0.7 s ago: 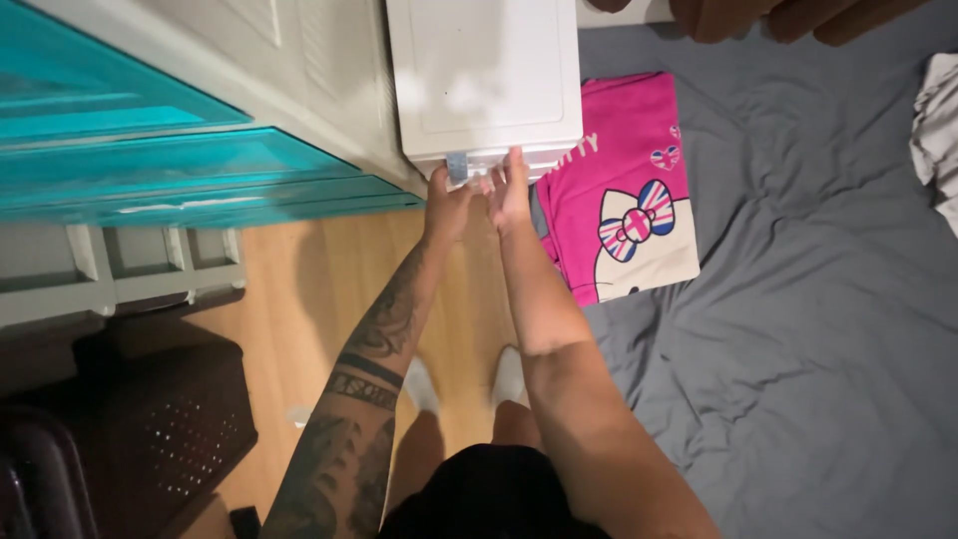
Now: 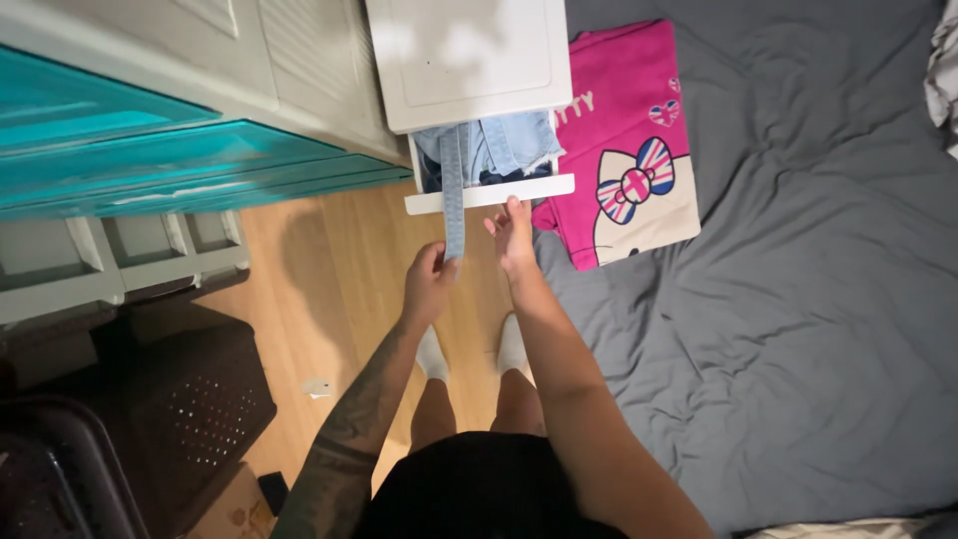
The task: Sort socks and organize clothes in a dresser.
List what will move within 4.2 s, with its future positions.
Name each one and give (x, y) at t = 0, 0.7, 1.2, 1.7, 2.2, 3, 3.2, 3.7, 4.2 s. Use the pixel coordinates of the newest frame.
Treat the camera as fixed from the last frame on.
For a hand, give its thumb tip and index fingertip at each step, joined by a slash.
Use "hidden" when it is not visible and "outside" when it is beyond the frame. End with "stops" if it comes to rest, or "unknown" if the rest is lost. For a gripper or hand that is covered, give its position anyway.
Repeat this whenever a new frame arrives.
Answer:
white plastic drawer: (488, 189) (490, 209) (483, 210) (478, 204) (463, 163) hidden hidden hidden hidden
left hand: (457, 259)/(451, 250) (476, 177)/(472, 173) (476, 208)/(468, 208) (474, 214)/(453, 160) (430, 158)/(427, 119) (429, 177)/(432, 146) (430, 183)/(422, 143) (439, 189)/(421, 139) (450, 181)/(429, 128)
right hand: (514, 199)/(517, 186) (491, 206)/(517, 163) (492, 222)/(491, 173) (489, 222)/(485, 168) (487, 158)/(483, 119) (466, 47)/(451, 25) (452, 33)/(445, 25) outside (437, 11)/(434, 3)

